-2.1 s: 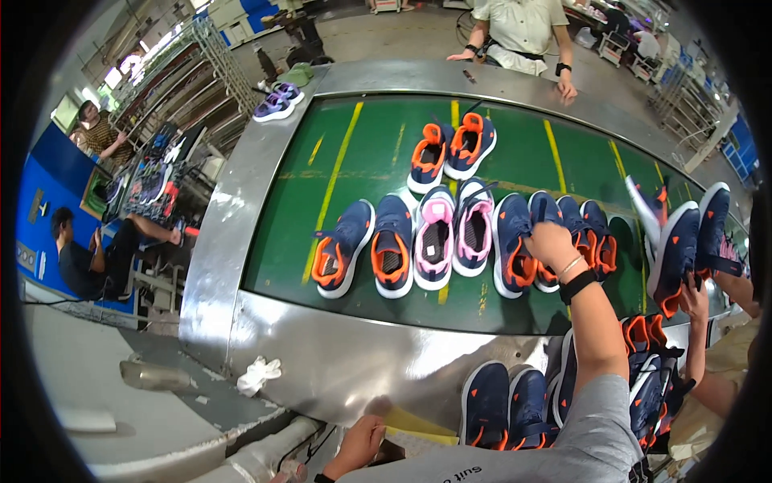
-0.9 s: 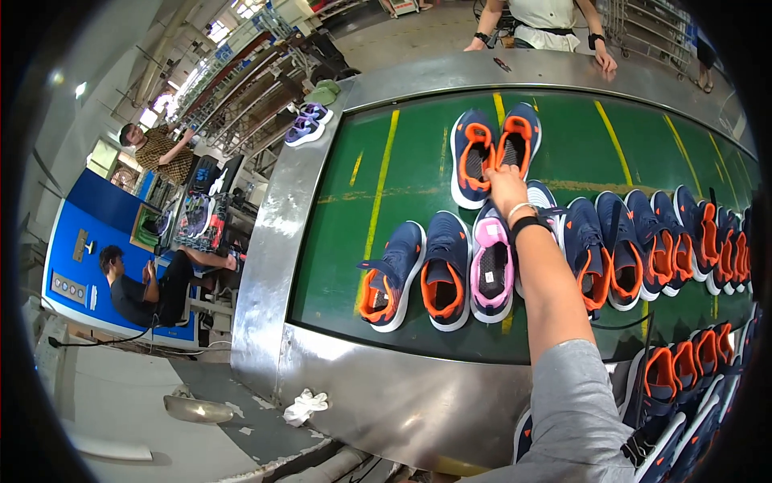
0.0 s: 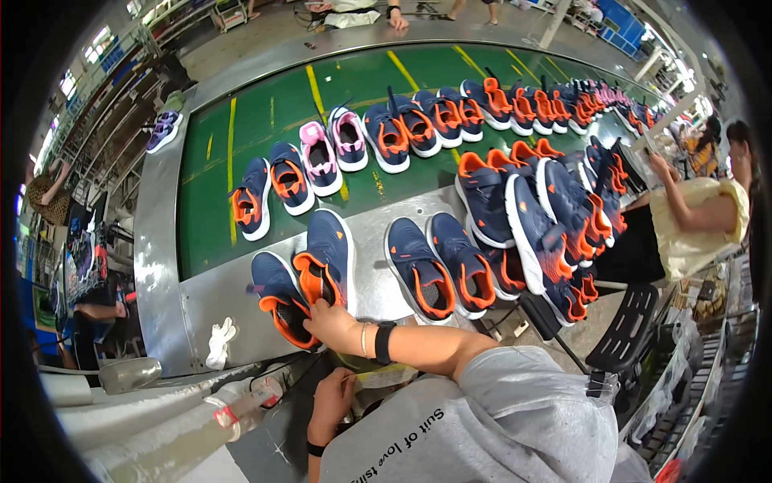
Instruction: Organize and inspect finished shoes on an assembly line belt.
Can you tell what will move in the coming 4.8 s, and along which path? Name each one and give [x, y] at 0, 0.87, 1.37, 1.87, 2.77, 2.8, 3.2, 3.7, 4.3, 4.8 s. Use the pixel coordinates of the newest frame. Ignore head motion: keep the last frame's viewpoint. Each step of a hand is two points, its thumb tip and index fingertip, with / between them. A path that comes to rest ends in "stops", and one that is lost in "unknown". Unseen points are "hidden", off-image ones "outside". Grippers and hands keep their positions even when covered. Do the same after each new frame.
navy and orange sneaker: [537, 235] [537, 235] [537, 235] [537, 235] [537, 235] [537, 235] [537, 235] [536, 236] [519, 269] [495, 270]
yellow sticker sheet: [376, 372] [508, 354] [538, 331] [552, 329] [555, 330] [556, 329] [557, 330] [511, 339] [530, 330] [538, 331]
left hand: [352, 378]/[350, 378] [493, 333]/[492, 325] [529, 318]/[528, 314] [540, 313]/[537, 308] [545, 308]/[541, 306] [545, 307]/[541, 306] [543, 305]/[540, 306] [502, 290]/[498, 297] [514, 315]/[508, 260] [527, 316]/[523, 265]
right hand: [322, 330]/[313, 321] [518, 336]/[513, 325] [549, 317]/[548, 313] [558, 313]/[560, 306] [562, 312]/[560, 304] [563, 312]/[562, 304] [566, 314]/[565, 306] [542, 295]/[541, 294] [583, 314]/[582, 310] [537, 297]/[535, 289]

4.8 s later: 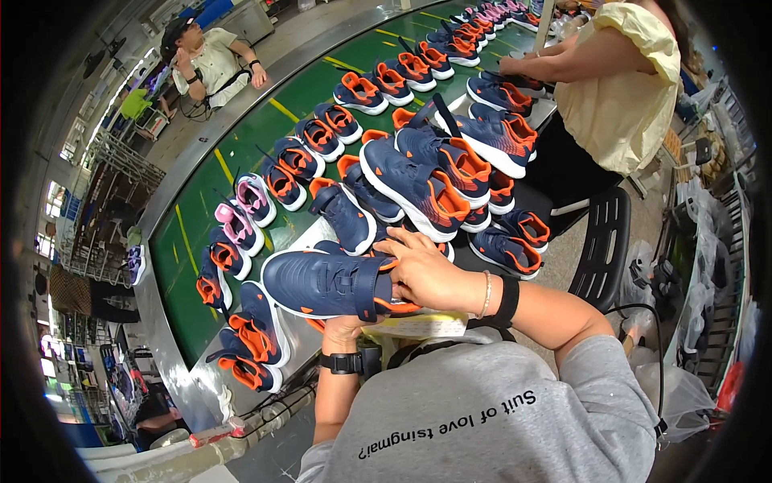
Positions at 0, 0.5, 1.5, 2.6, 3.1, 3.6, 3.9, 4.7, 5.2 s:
navy and orange sneaker: [262, 325] [262, 325] [262, 325] [263, 319] [240, 355] stops
navy and orange sneaker: [338, 286] [343, 286] [373, 259] [250, 282] [260, 320] stops
navy and orange sneaker: [414, 187] [414, 187] [383, 205] [259, 262] [270, 291] [277, 295] stops
yellow sticker sheet: [416, 326] [414, 328] [429, 318] [295, 418] [303, 403] [319, 379] [329, 363] [335, 367] [326, 388]
left hand: [390, 317]/[372, 266] [384, 321]/[374, 289] [396, 296]/[398, 271] [285, 348]/[271, 348] [270, 373]/[255, 375] [281, 381]/[270, 378] [300, 367]/[297, 363] [309, 351]/[314, 355] [295, 373]/[301, 372]
right hand: [398, 292]/[395, 285] [400, 284]/[399, 275] [437, 253]/[438, 238] [279, 294]/[272, 293] [282, 325]/[279, 311] [305, 368]/[309, 364] [306, 352]/[302, 346] [324, 344]/[314, 343] [306, 367]/[297, 369]

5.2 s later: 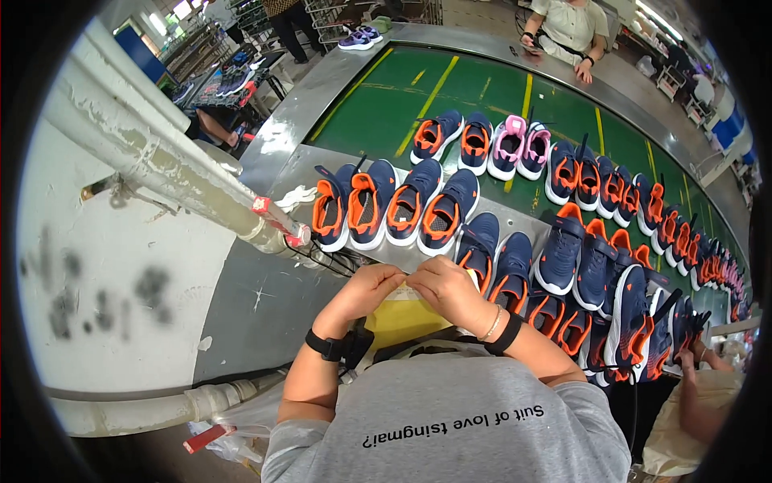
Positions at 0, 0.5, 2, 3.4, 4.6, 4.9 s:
navy and orange sneaker with loose strap: [333, 208] [333, 208] [333, 208] [333, 208] [332, 197] [323, 188]
yellow sticker sheet: [404, 316] [381, 288] [424, 283] [400, 298] [365, 310] [359, 310]
left hand: [402, 278]/[401, 281] [387, 260]/[390, 265] [430, 270]/[432, 261] [404, 278]/[395, 278] [341, 300]/[345, 302] [333, 292]/[340, 292]
right hand: [418, 288]/[412, 281] [406, 279]/[407, 256] [466, 266]/[474, 243] [423, 279]/[424, 268] [331, 254]/[332, 251] [337, 239]/[338, 237]

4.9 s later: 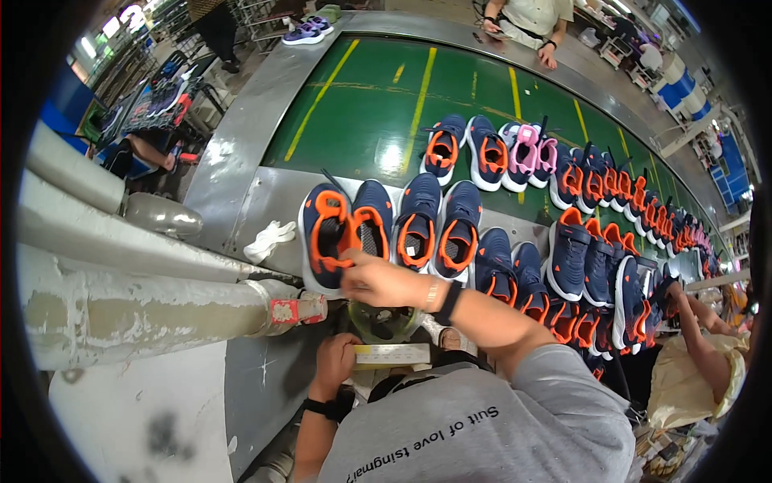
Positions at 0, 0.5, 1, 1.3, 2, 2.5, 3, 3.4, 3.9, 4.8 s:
navy and orange sneaker with loose strap: [326, 238] [395, 314] [437, 309] [435, 301] [406, 310] [392, 215] [308, 232] [311, 239] [299, 256] [321, 137]
navy and orange sneaker: [372, 222] [372, 222] [372, 222] [372, 222] [372, 222] [372, 222] [372, 222] [372, 222] [358, 232] [347, 112]
navy and orange sneaker: [416, 223] [416, 223] [416, 223] [416, 223] [416, 223] [416, 223] [416, 223] [416, 223] [397, 233] [383, 113]
navy and orange sneaker: [457, 231] [457, 231] [457, 231] [457, 231] [457, 231] [457, 231] [457, 231] [457, 231] [436, 231] [415, 114]
yellow sticker sheet: [386, 359] [414, 363] [450, 366] [475, 368] [456, 373] [403, 352] [370, 335] [360, 314] [375, 320] [364, 216]
left hand: [352, 346]/[358, 343] [422, 359]/[426, 302] [467, 313]/[476, 288] [481, 317]/[493, 292] [433, 329]/[449, 301] [401, 323]/[398, 303] [362, 324]/[353, 302] [336, 293]/[319, 260] [361, 295]/[355, 275] [354, 175]/[349, 157]
right hand: [352, 295]/[352, 292] [494, 364]/[492, 357] [499, 340]/[499, 334] [490, 326]/[489, 323] [473, 345]/[476, 330] [441, 298]/[451, 279] [311, 273]/[321, 261] [433, 279]/[428, 236] [411, 275]/[410, 272] [402, 174]/[398, 167]

